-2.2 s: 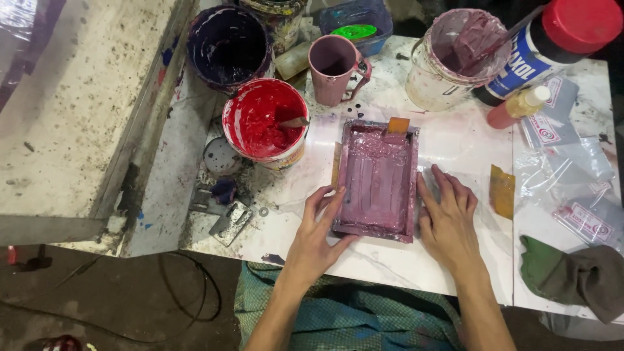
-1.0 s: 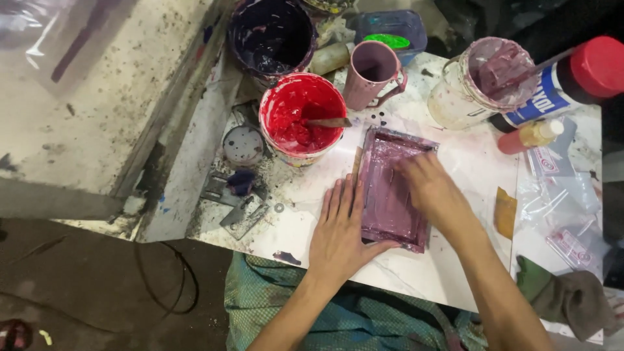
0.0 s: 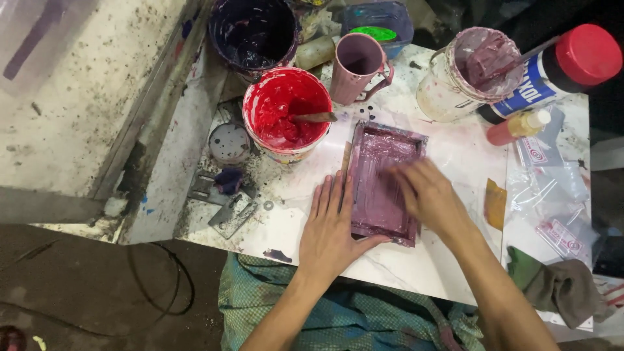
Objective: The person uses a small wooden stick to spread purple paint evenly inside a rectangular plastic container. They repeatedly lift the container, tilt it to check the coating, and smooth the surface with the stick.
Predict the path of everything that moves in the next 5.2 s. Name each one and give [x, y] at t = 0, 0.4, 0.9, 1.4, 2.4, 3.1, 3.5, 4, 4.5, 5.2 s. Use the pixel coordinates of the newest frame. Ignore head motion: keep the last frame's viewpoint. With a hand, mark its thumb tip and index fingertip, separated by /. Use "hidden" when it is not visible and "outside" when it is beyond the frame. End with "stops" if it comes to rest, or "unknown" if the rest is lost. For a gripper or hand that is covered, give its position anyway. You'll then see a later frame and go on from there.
purple-stained rectangular screen frame: [386, 182] [386, 181] [387, 182] [387, 184] [386, 184] [385, 186] [386, 186] [387, 187] [386, 186] [387, 166]
small orange wooden squeegee: [390, 173] [381, 220] [372, 221] [391, 218] [386, 175] [401, 157] [411, 153] [402, 139] [427, 128] [427, 128]
left hand: [391, 245]/[351, 177] [390, 245]/[349, 178] [387, 245]/[350, 177] [390, 246]/[350, 178] [391, 247]/[350, 178] [391, 248]/[349, 179] [393, 248]/[350, 179] [392, 247]/[351, 179] [356, 203]/[342, 182] [351, 188]/[343, 183]
right hand: [393, 176]/[389, 172] [390, 228]/[379, 218] [380, 226]/[368, 218] [397, 222]/[387, 218] [392, 181]/[384, 177] [402, 160]/[402, 152] [415, 157]/[416, 147] [408, 142]/[399, 127] [456, 171]/[449, 148] [496, 184]/[482, 151]

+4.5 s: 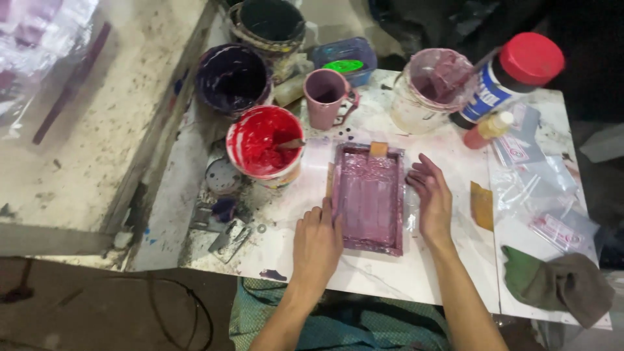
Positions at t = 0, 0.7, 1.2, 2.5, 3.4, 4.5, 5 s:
purple-stained rectangular screen frame: [369, 198] [363, 179] [454, 226] [407, 206] [397, 203] stops
small orange wooden squeegee: [378, 151] [378, 151] [378, 151] [378, 151] [386, 188] [395, 201] [390, 186]
left hand: [342, 217]/[327, 199] [330, 203]/[325, 199] [419, 242]/[407, 219] [412, 262]/[365, 196] [407, 257]/[364, 205] stops
right hand: [431, 177]/[423, 157] [464, 184]/[449, 155] [494, 263]/[497, 242] [449, 221]/[459, 198] [422, 212]/[395, 189] [412, 217]/[399, 200] [409, 207]/[394, 188]

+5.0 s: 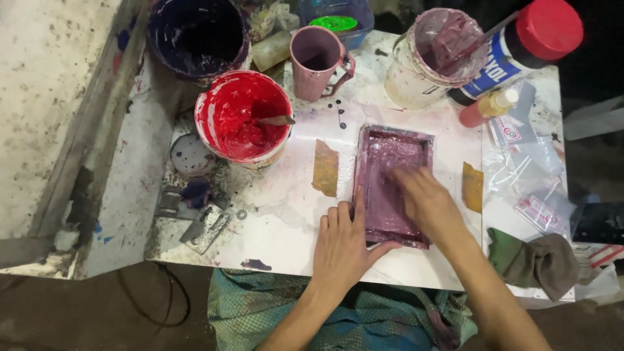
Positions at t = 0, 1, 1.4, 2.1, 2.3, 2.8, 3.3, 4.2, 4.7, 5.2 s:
purple-stained rectangular screen frame: [394, 186] [395, 187] [394, 186] [396, 188] [397, 188] [395, 188] [395, 189] [400, 189] [400, 174] [480, 226]
small orange wooden squeegee: [392, 173] [399, 169] [401, 204] [409, 168] [412, 167] [421, 157] [414, 145] [585, 180] stops
left hand: [402, 245]/[358, 188] [401, 251]/[361, 190] [401, 249]/[360, 189] [403, 246]/[358, 189] [404, 246]/[359, 189] [403, 245]/[359, 188] [403, 245]/[359, 189] [360, 212]/[352, 175] [366, 210]/[350, 165] [384, 205]/[382, 181]
right hand: [403, 190]/[389, 170] [403, 172]/[396, 164] [402, 205]/[394, 199] [409, 169]/[411, 163] [411, 168]/[411, 159] [424, 162]/[426, 149] [416, 144]/[408, 139] [467, 166]/[451, 143] [485, 225]/[454, 187] [509, 280]/[517, 260]

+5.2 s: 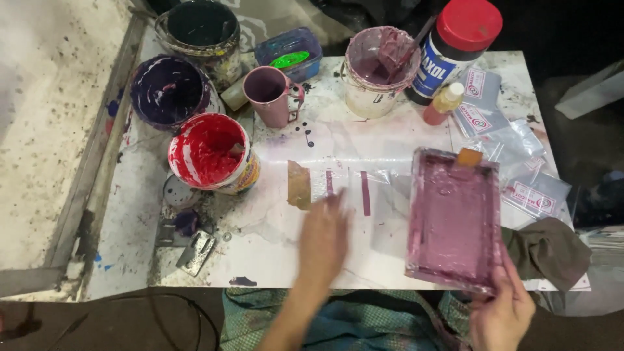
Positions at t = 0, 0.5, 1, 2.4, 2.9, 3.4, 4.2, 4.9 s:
purple-stained rectangular screen frame: [454, 219] [452, 216] [437, 206] [391, 195] stops
small orange wooden squeegee: [469, 160] [469, 160] [469, 160] [469, 160] [469, 160] [381, 145] [356, 209] [356, 213]
left hand: [347, 211]/[342, 188] [312, 210]/[309, 183] [301, 208]/[302, 185] [300, 211]/[298, 191] [292, 206]/[292, 183] [393, 245]/[366, 204] [398, 252]/[366, 204] [400, 254]/[369, 206]
right hand: [496, 272]/[503, 251] [496, 263]/[501, 243] [481, 250]/[487, 229] [428, 223]/[436, 206] [438, 211]/[447, 192] [395, 151]/[397, 135] [420, 226]/[392, 209] [411, 228]/[396, 220]

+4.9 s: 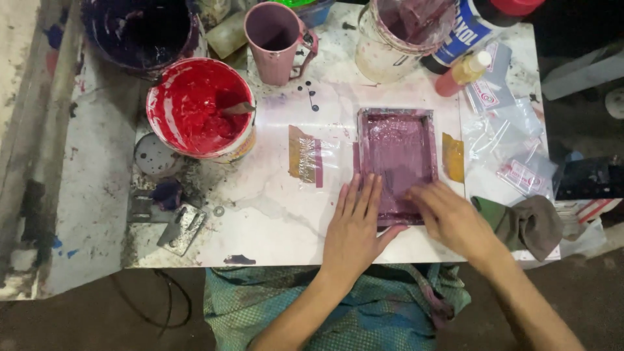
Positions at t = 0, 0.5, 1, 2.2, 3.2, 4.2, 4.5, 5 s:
purple-stained rectangular screen frame: [397, 167] [397, 165] [396, 165] [400, 166] [401, 168] [407, 170] stops
small orange wooden squeegee: [409, 196] [400, 186] [401, 176] [394, 190] [405, 149] [442, 175] [450, 134] [450, 140]
left hand: [409, 229]/[381, 180] [407, 229]/[382, 181] [406, 228]/[381, 180] [410, 230]/[373, 172] [410, 232]/[373, 174] [410, 231]/[370, 175] [408, 230]/[369, 173] [408, 230]/[366, 172]
right hand: [419, 203]/[405, 194] [413, 195]/[399, 185] [410, 183]/[396, 175] [408, 196]/[392, 188] [412, 154]/[400, 147] [425, 181]/[420, 167] [423, 135]/[423, 124] [423, 141]/[419, 132]

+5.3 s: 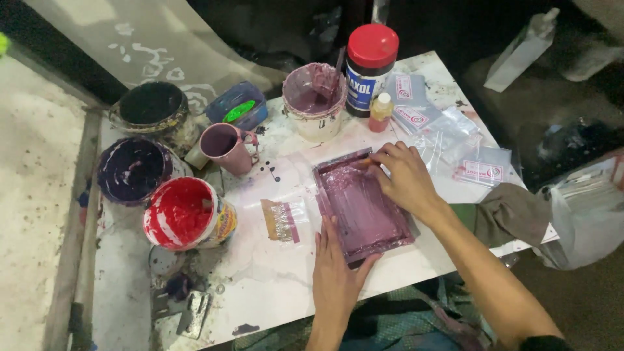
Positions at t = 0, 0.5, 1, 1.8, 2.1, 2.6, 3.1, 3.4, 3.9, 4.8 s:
purple-stained rectangular screen frame: [363, 205] [365, 206] [356, 204] [358, 204] [392, 196] [383, 199] [376, 199] [375, 202] [375, 197] [371, 197]
small orange wooden squeegee: [367, 163] [351, 158] [351, 158] [351, 158] [351, 158] [351, 158] [351, 158] [351, 158] [365, 152] [374, 210]
left hand: [382, 257]/[324, 218] [381, 258]/[330, 217] [277, 236]/[269, 212] [268, 248]/[271, 218] [267, 248]/[269, 219] [263, 250]/[264, 222] [265, 249]/[265, 222] [263, 247]/[264, 222] [402, 241]/[360, 205] [398, 239]/[359, 207]
right hand: [372, 168]/[368, 160] [364, 143]/[357, 117] [345, 230]/[388, 172] [355, 258]/[379, 194] [396, 249]/[418, 187] [381, 254]/[410, 192] [368, 253]/[393, 194] [370, 254]/[396, 191] [380, 156]/[371, 137] [408, 213]/[394, 205]

